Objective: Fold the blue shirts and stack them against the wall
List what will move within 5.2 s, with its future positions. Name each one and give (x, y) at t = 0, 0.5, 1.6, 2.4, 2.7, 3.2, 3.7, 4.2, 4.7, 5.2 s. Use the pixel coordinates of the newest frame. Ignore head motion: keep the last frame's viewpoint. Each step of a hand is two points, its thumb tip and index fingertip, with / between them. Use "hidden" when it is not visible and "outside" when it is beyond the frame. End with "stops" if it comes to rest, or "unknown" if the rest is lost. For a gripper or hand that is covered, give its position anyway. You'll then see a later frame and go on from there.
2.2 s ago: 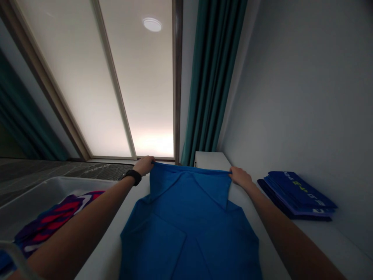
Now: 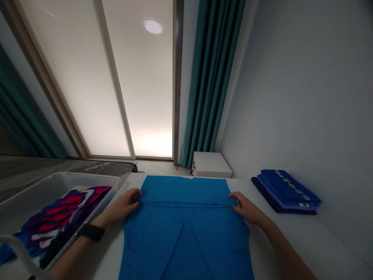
bright blue shirt: (186, 228) (186, 227) (187, 228) (187, 227) (187, 228) (184, 232) (185, 220) stops
left hand: (139, 202)/(142, 197) (138, 201)/(142, 198) (140, 199)/(138, 203) (141, 195)/(140, 196) (141, 196)/(140, 197) (137, 193)/(138, 196) (133, 191)/(138, 193) (136, 185)/(137, 183) (146, 175)/(148, 175) (147, 178)/(147, 177)
right hand: (234, 206)/(228, 200) (232, 200)/(231, 202) (235, 205)/(234, 205) (233, 200)/(229, 196) (232, 201)/(228, 195) (174, 210)/(169, 209) (141, 202)/(141, 199) (155, 182)/(155, 184) (150, 187)/(150, 188) (143, 199)/(137, 203)

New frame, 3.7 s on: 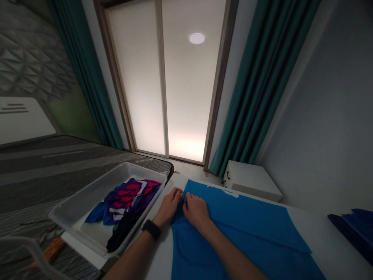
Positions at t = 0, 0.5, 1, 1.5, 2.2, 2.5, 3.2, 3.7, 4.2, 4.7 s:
left hand: (180, 191)/(183, 194) (180, 185)/(181, 183) (187, 177)/(188, 177) (187, 180)/(187, 179) (187, 179)/(188, 180) (186, 179)/(188, 179) (187, 188)/(192, 182) stops
right hand: (185, 203)/(185, 201) (199, 187)/(199, 189) (195, 191)/(195, 193) (188, 202)/(182, 203) (191, 207)/(180, 208) (196, 198)/(187, 195) (191, 200)/(193, 187) (192, 198)/(195, 185) unknown

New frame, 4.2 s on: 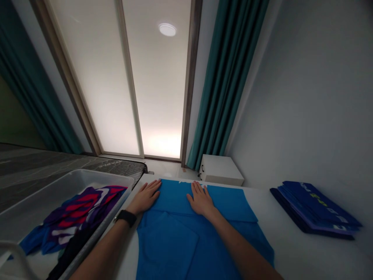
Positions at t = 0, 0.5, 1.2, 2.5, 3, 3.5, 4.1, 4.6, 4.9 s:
bright blue shirt: (201, 233) (200, 235) (199, 235) (196, 229) (195, 226) (195, 227) (196, 225) stops
left hand: (158, 192)/(163, 183) (159, 191)/(162, 182) (160, 191)/(162, 182) (231, 197)/(232, 197) stops

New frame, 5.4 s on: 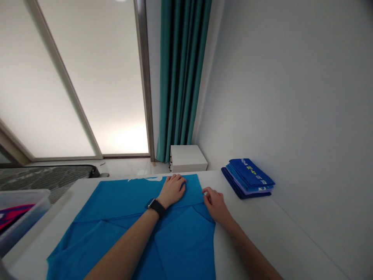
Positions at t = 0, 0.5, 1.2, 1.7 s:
bright blue shirt: (145, 227) (146, 227) (147, 232) (151, 236)
left hand: (184, 185)/(186, 183) (184, 187)/(187, 184) (171, 183)/(174, 180) (103, 188)/(111, 182)

